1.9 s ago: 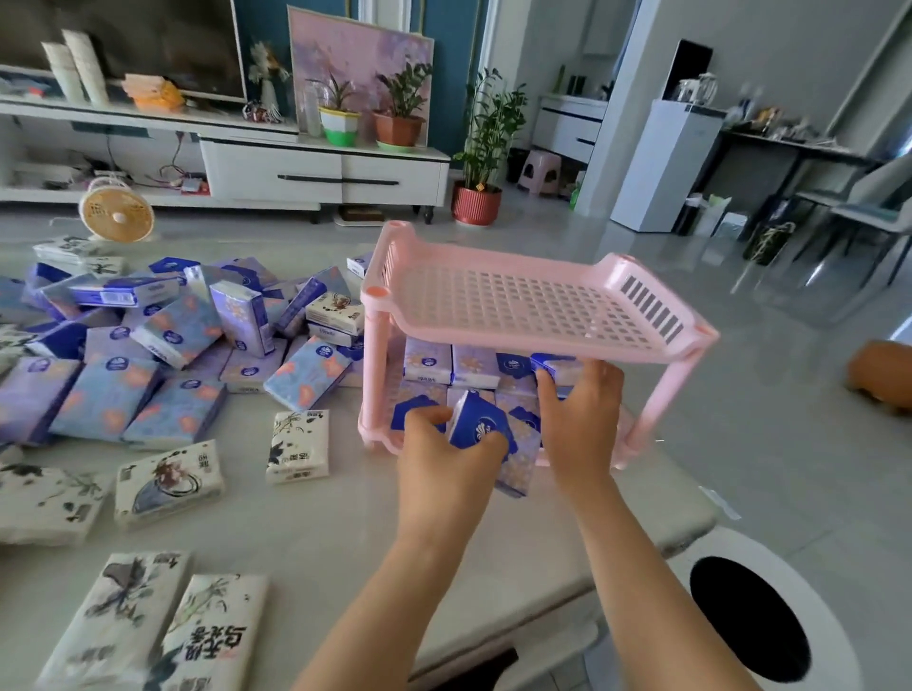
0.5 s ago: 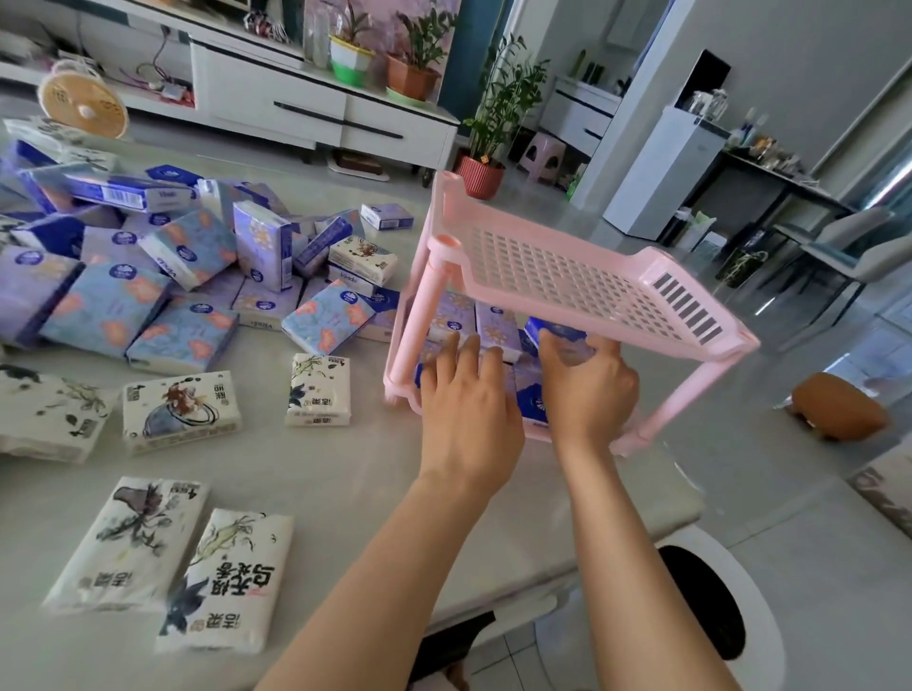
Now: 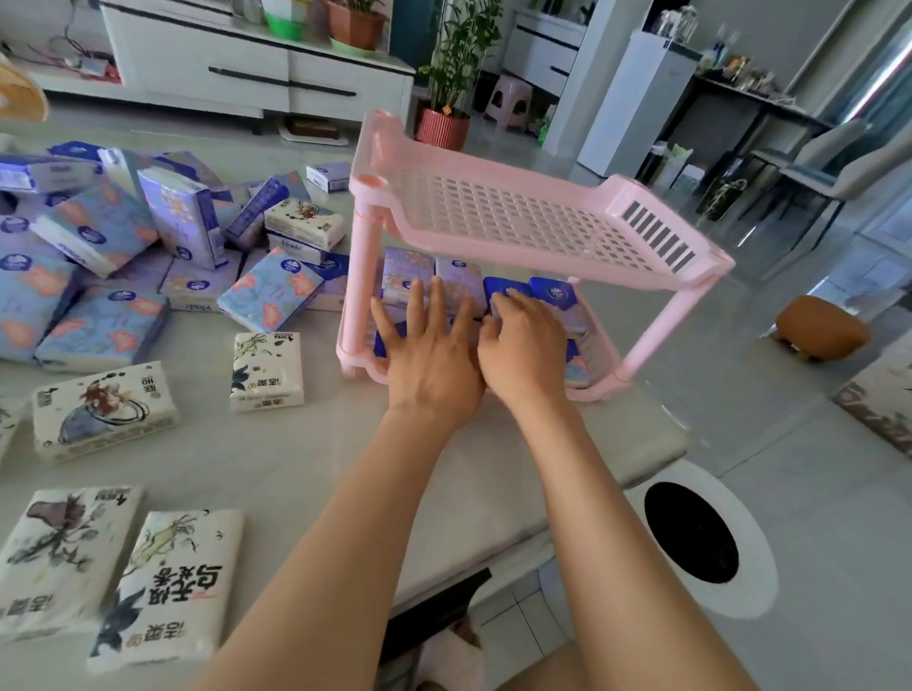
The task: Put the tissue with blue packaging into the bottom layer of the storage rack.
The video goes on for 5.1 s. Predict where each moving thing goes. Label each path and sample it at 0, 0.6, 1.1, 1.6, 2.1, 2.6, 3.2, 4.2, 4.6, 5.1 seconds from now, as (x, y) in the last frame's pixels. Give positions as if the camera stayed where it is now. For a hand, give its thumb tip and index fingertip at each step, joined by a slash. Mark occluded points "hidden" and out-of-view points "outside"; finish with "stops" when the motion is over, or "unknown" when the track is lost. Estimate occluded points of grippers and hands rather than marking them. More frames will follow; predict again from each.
light blue floral tissue pack: (103, 328) (103, 328) (103, 328) (103, 328) (103, 328) (122, 315) (58, 317) (423, 327) (411, 328) (405, 316)
purple floral tissue pack: (181, 217) (181, 217) (181, 217) (181, 217) (181, 217) (191, 211) (176, 313) (498, 335) (473, 331) (464, 326)
left hand: (474, 338)/(465, 287) (478, 331)/(465, 280) (472, 327)/(456, 272) (437, 335)/(470, 312) outside (151, 318)/(122, 273) (155, 325)/(46, 283) (470, 382)/(415, 358) (423, 440)/(424, 384) (433, 389)/(439, 389)
right hand: (493, 316)/(492, 311) (516, 314)/(530, 286) (528, 306)/(532, 257) (485, 321)/(465, 309) (193, 269)/(186, 230) (197, 210)/(198, 176) (208, 306)/(202, 254) (507, 333)/(511, 341) (468, 329)/(470, 332) (459, 341)/(474, 314)

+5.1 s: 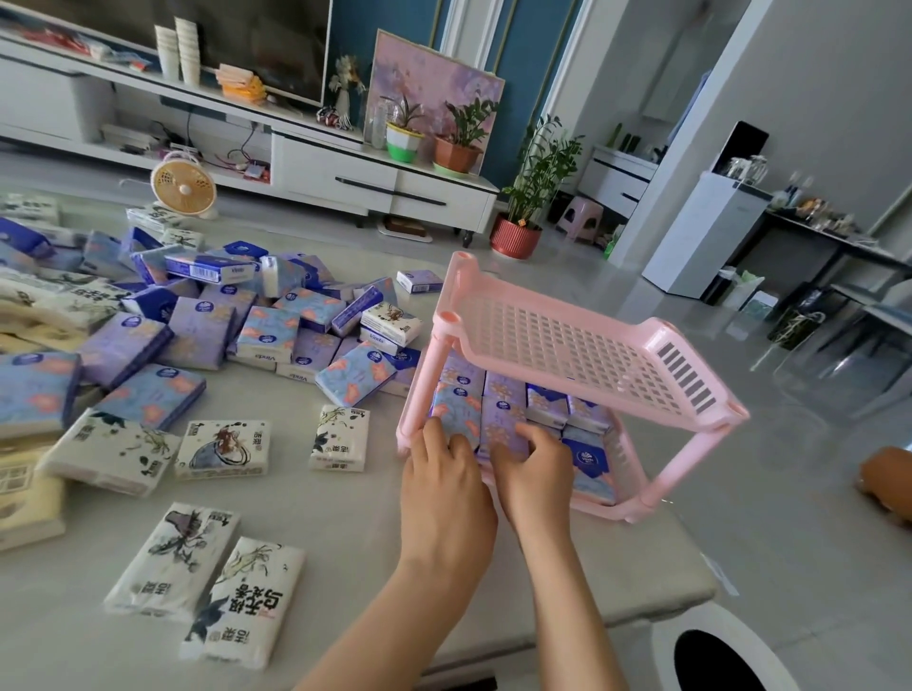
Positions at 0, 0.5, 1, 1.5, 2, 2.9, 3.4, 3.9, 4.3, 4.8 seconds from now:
light blue floral tissue pack: (31, 393) (31, 393) (31, 393) (28, 388) (23, 376) (527, 464) (556, 452) (554, 449) (540, 432) (547, 441)
light blue floral tissue pack: (150, 398) (150, 398) (150, 398) (147, 392) (163, 378) (569, 462) (589, 457) stops
left hand: (469, 481)/(474, 481) (477, 481)/(465, 475) (192, 466)/(224, 436) (50, 396)/(31, 314) (46, 410)/(42, 303) (564, 502)/(535, 428) (551, 465)/(558, 416) (547, 482)/(549, 443) (546, 513)/(544, 465) (536, 487)/(522, 439)
right hand: (498, 441)/(514, 418) (501, 438)/(518, 414) (284, 447)/(271, 455) (167, 376)/(185, 343) (139, 405)/(180, 333) (535, 492)/(568, 427) (590, 475)/(589, 445) (604, 435)/(607, 398) (577, 414)/(568, 411) (569, 405)/(568, 387)

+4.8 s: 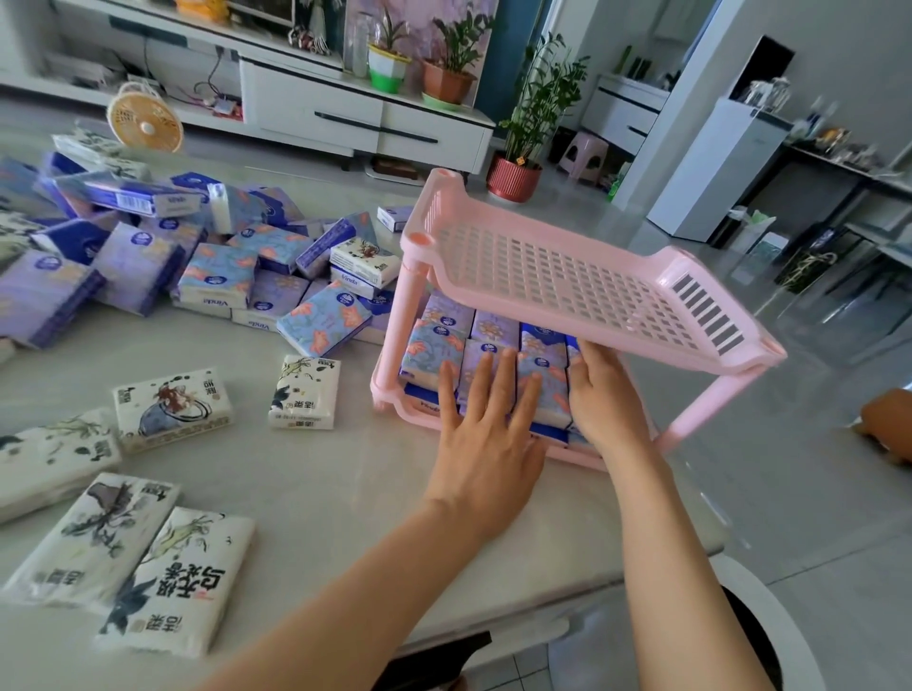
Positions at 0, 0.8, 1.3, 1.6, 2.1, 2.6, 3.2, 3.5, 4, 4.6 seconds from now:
light blue floral tissue pack: (584, 406) (605, 407) stops
light blue tissue pack with dark blue flap: outside outside outside outside outside outside outside (62, 434) (517, 388) (462, 308)
purple floral tissue pack: outside outside outside outside outside outside outside (321, 374) (576, 370) hidden
left hand: (532, 440)/(517, 388) (494, 442)/(509, 432) (128, 509)/(199, 494) outside outside outside outside (94, 499)/(48, 375) (531, 412)/(508, 352) (476, 298)/(464, 267)
right hand: (570, 349)/(569, 329) (639, 409)/(617, 387) (300, 412)/(281, 429) (207, 407)/(173, 428) outside outside outside (338, 335)/(278, 324) (585, 361)/(581, 364) (553, 300)/(537, 297)

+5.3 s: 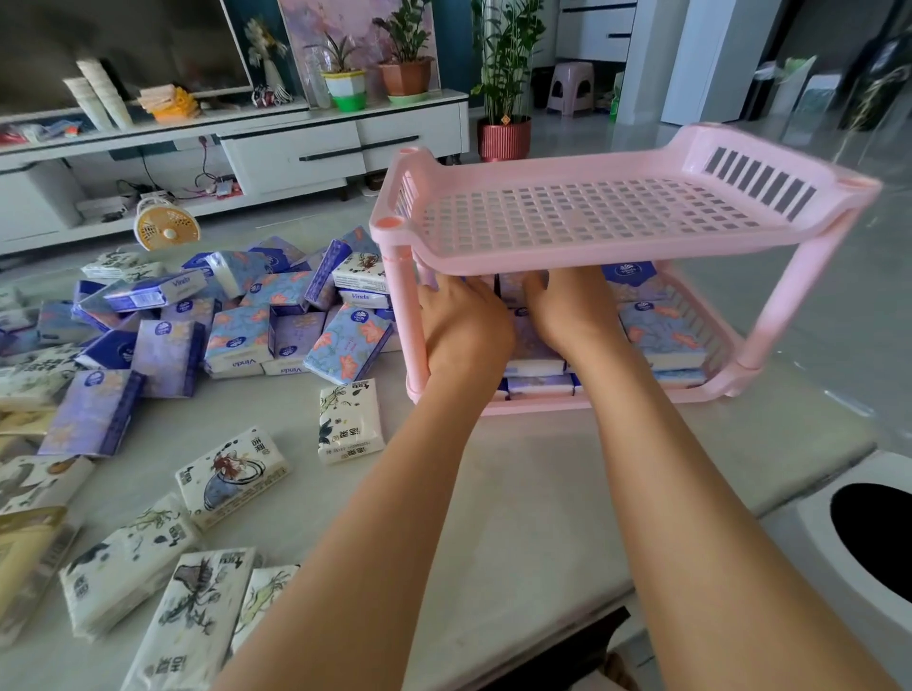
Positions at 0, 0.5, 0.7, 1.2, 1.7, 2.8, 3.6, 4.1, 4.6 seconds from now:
purple floral tissue pack: (91, 412) (91, 412) (91, 412) (91, 412) (91, 412) (91, 412) (96, 404) (104, 403) (74, 398)
light blue floral tissue pack: (239, 336) (239, 336) (239, 336) (239, 336) (239, 336) (239, 336) (239, 336) (242, 323) (189, 421)
left hand: (464, 276)/(450, 273) (461, 282)/(439, 280) (479, 293)/(449, 287) (503, 413)/(460, 344) (495, 408)/(481, 348) (481, 370)/(492, 353) (121, 418)/(64, 378) (116, 418)/(57, 375) (117, 442)/(17, 369)
right hand: (540, 270)/(540, 288) (530, 271)/(538, 291) (538, 269)/(541, 280) (550, 363)/(527, 320) (552, 336)/(542, 305) (507, 315)/(499, 341) (229, 356)/(235, 298) (221, 345)/(260, 299) (194, 393)/(231, 350)

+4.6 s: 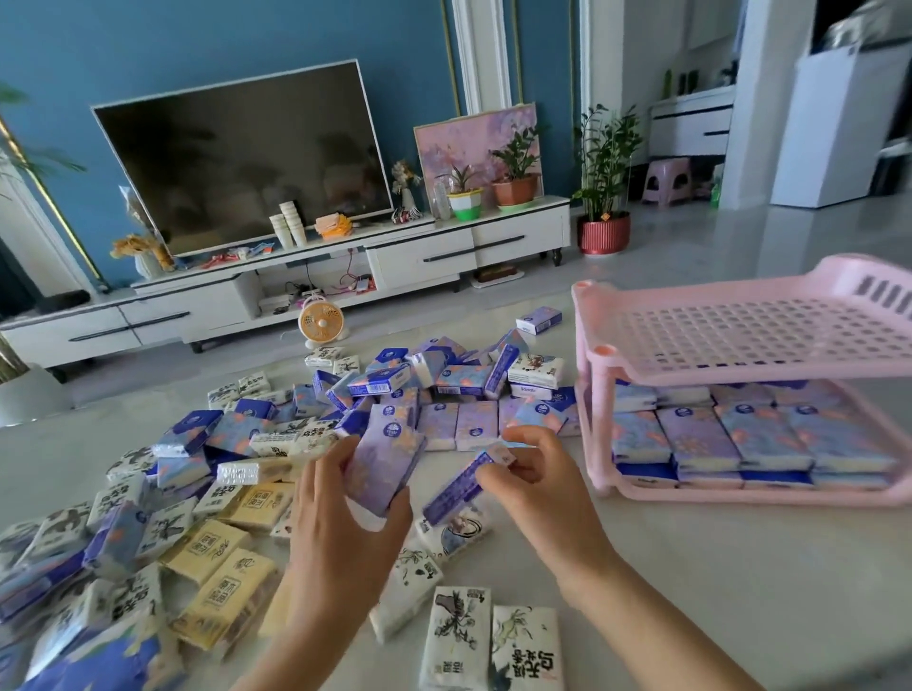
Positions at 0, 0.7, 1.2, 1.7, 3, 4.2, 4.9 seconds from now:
purple floral tissue pack: (383, 462) (764, 451) (754, 387) (753, 391) (745, 385) stops
light blue floral tissue pack: (467, 484) (840, 418) (810, 386) (807, 387) (794, 385) (804, 389) (804, 389)
left hand: (404, 495)/(359, 441) (790, 487)/(729, 442) (780, 381)/(723, 343) (730, 397)/(721, 370) (732, 388)/(721, 358) (665, 507)/(686, 493) (422, 444)/(384, 409)
right hand: (474, 465)/(490, 436) (830, 405)/(822, 401) (843, 377)/(847, 356) (783, 398)/(769, 360) (821, 397)/(798, 349) (692, 457)/(655, 460) (511, 439)/(529, 385)

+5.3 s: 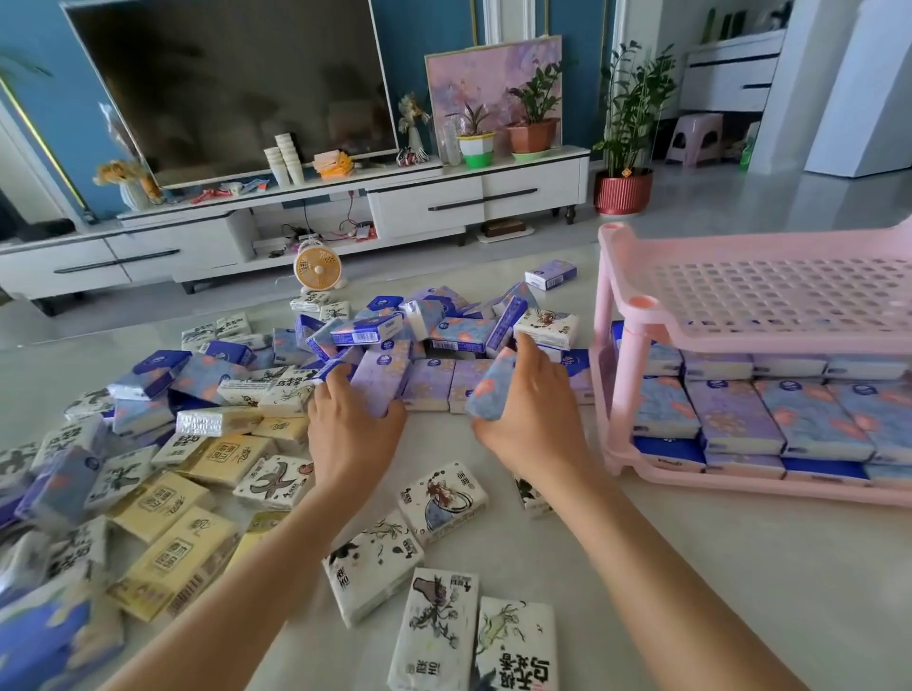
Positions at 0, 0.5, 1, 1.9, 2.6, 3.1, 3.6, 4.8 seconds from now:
purple floral tissue pack: (378, 380) (558, 566) (770, 418) (684, 404) (668, 393) (666, 403) stops
light blue floral tissue pack: (497, 385) (690, 500) outside (771, 417) (745, 401) (742, 397) (745, 396) hidden
left hand: (392, 397)/(346, 363) (602, 644)/(547, 534) (820, 459)/(758, 433) (714, 529)/(698, 453) (689, 478)/(706, 451) (686, 457)/(684, 434) (721, 480)/(651, 434) unknown
right hand: (482, 400)/(515, 332) (678, 555)/(662, 436) (861, 440)/outside (751, 454)/(740, 375) (738, 436)/(719, 392) (740, 431)/(717, 387) (739, 485)/(707, 487) unknown

